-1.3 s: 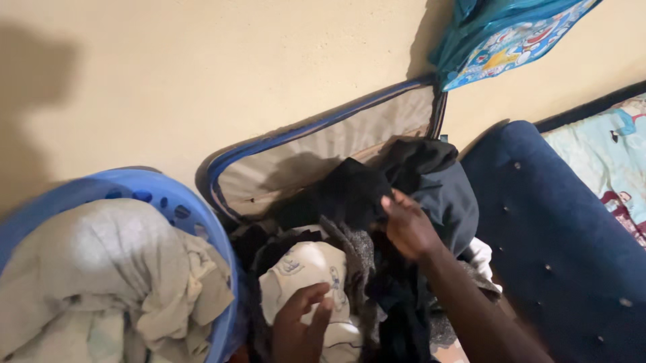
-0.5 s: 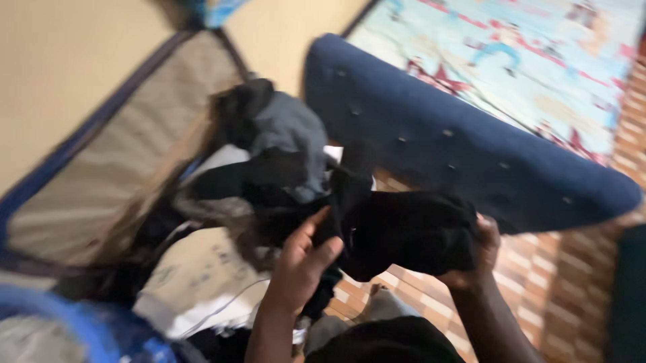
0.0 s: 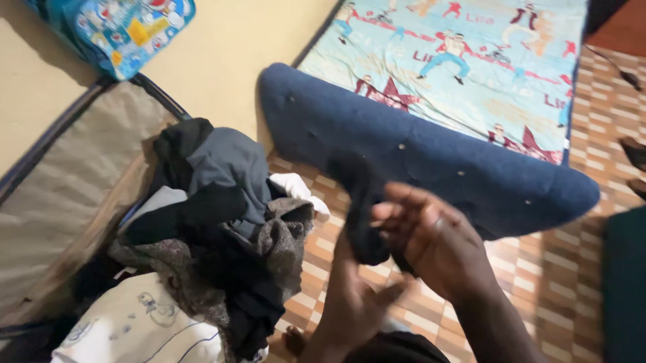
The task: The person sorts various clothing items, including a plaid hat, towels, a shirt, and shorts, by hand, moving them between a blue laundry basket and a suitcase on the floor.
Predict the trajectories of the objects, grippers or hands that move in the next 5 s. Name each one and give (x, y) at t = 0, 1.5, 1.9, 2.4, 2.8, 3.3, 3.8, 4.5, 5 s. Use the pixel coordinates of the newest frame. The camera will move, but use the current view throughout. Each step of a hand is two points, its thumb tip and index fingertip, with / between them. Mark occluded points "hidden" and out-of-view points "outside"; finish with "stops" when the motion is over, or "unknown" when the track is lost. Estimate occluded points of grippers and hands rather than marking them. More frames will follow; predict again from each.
black cloth garment: (365, 217) (370, 230) (353, 216) (336, 244) (260, 256) (340, 267) (212, 294) hidden outside
left hand: (397, 282)/(372, 215) (304, 218)/(302, 210) (320, 227)/(317, 241) (329, 249)/(334, 232) (186, 239)/(203, 211) (343, 301)/(343, 265) (240, 300)/(244, 277) outside outside
right hand: (430, 206)/(395, 191) (430, 176)/(441, 202) (402, 196)/(381, 205) (340, 287)/(383, 211) (350, 303)/(345, 295) (356, 252)/(323, 264) (256, 317)/(233, 279) outside/(81, 359) outside

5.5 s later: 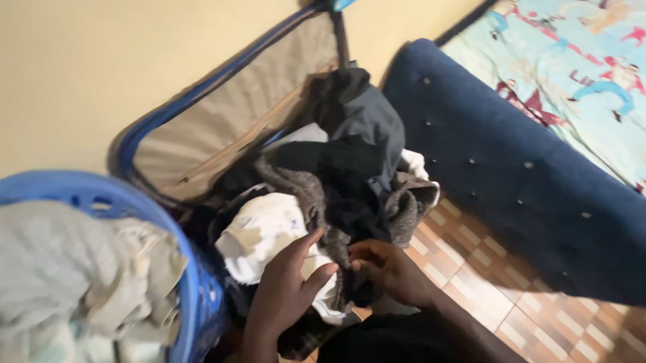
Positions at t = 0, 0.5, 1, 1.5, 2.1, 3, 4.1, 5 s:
black knit beanie: (318, 158) (318, 158) (332, 154) (294, 215) (381, 229) (518, 307) (519, 256) (512, 244)
left hand: (337, 263)/(319, 227) (318, 242)/(296, 221) (315, 212)/(318, 201) (277, 217)/(280, 203) (368, 216)/(367, 200) (559, 265)/(546, 256) (560, 260)/(548, 228) (539, 276)/(469, 226)
right hand: (355, 262)/(351, 251) (395, 162)/(395, 168) (355, 162)/(366, 159) (368, 225)/(368, 225) (398, 238)/(399, 224) (546, 278)/(527, 257) (491, 302)/(517, 246) (498, 295)/(499, 244)

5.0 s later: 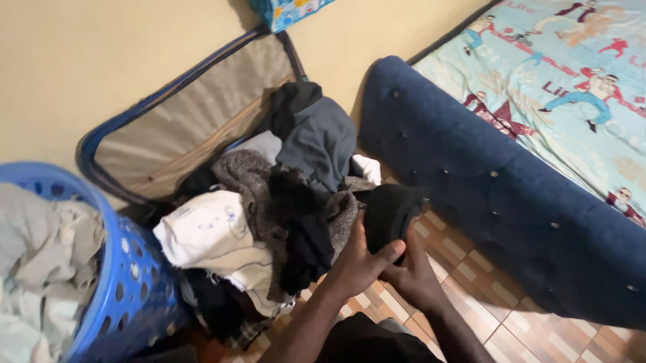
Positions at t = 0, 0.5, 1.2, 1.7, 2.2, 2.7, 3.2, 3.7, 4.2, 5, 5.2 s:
black knit beanie: (391, 217) (279, 224) outside outside outside outside hidden hidden hidden hidden hidden
black garment with small white tag: (301, 230) (301, 230) (301, 230) (301, 230) (301, 230) (301, 230) (301, 230) (303, 184) (276, 157) (297, 174) (334, 183)
left hand: (397, 241)/(360, 205) (296, 245)/(276, 229) outside outside outside (191, 208)/(178, 184) (274, 228)/(257, 199) (277, 225)/(262, 201) (278, 221)/(285, 225) (259, 169)/(297, 156) (322, 207)/(352, 181)
right hand: (374, 264)/(385, 219) (342, 255)/(333, 229) (256, 240)/(243, 224) (194, 243)/(185, 231) (203, 243)/(203, 232) (231, 221)/(232, 217) (327, 181)/(353, 174) (314, 198)/(317, 189) (313, 156)/(302, 149) (357, 256)/(370, 221) (376, 253)/(380, 195)

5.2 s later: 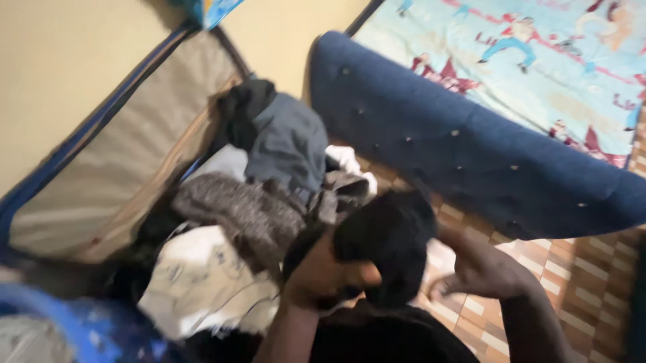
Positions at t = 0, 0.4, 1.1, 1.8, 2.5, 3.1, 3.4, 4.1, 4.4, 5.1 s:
black garment with small white tag: (384, 242) (487, 208) (456, 220) (373, 237) (442, 209) (419, 263) (409, 230) (393, 221) (324, 221) (366, 242)
left hand: (375, 275)/(385, 221) (477, 210)/(456, 178) (451, 247)/(428, 253) (372, 216)/(390, 203) (372, 259)/(357, 242) (407, 256)/(407, 229) (376, 219)/(358, 224) (381, 209)/(388, 205) (255, 179)/(280, 154) (309, 209)/(306, 205)
right hand: (433, 297)/(411, 223) (471, 208)/(474, 202) (502, 191)/(487, 196) (484, 232)/(450, 225) (449, 214)/(439, 186) (444, 234)/(435, 218) (455, 206)/(441, 200) (404, 259)/(414, 198) (379, 322)/(350, 280) (400, 250)/(383, 262)

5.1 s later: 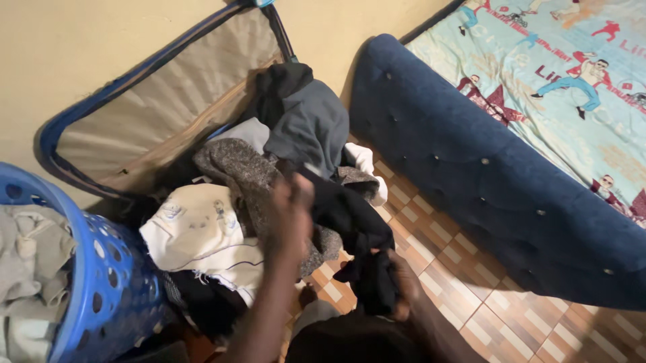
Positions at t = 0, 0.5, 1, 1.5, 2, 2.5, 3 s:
black garment with small white tag: (355, 232) (319, 212) (93, 271) (48, 300) (61, 311) stops
left hand: (302, 184)/(304, 182) (319, 265)/(283, 226) (72, 346)/(39, 332) (5, 344)/outside outside (264, 256)/(266, 262) (371, 195)/(371, 194)
right hand: (384, 246)/(365, 253) (341, 220)/(314, 228) (199, 252)/(195, 252) (170, 260)/(170, 262) (224, 280)/(226, 281) (319, 257)/(315, 260) (415, 209)/(404, 215)

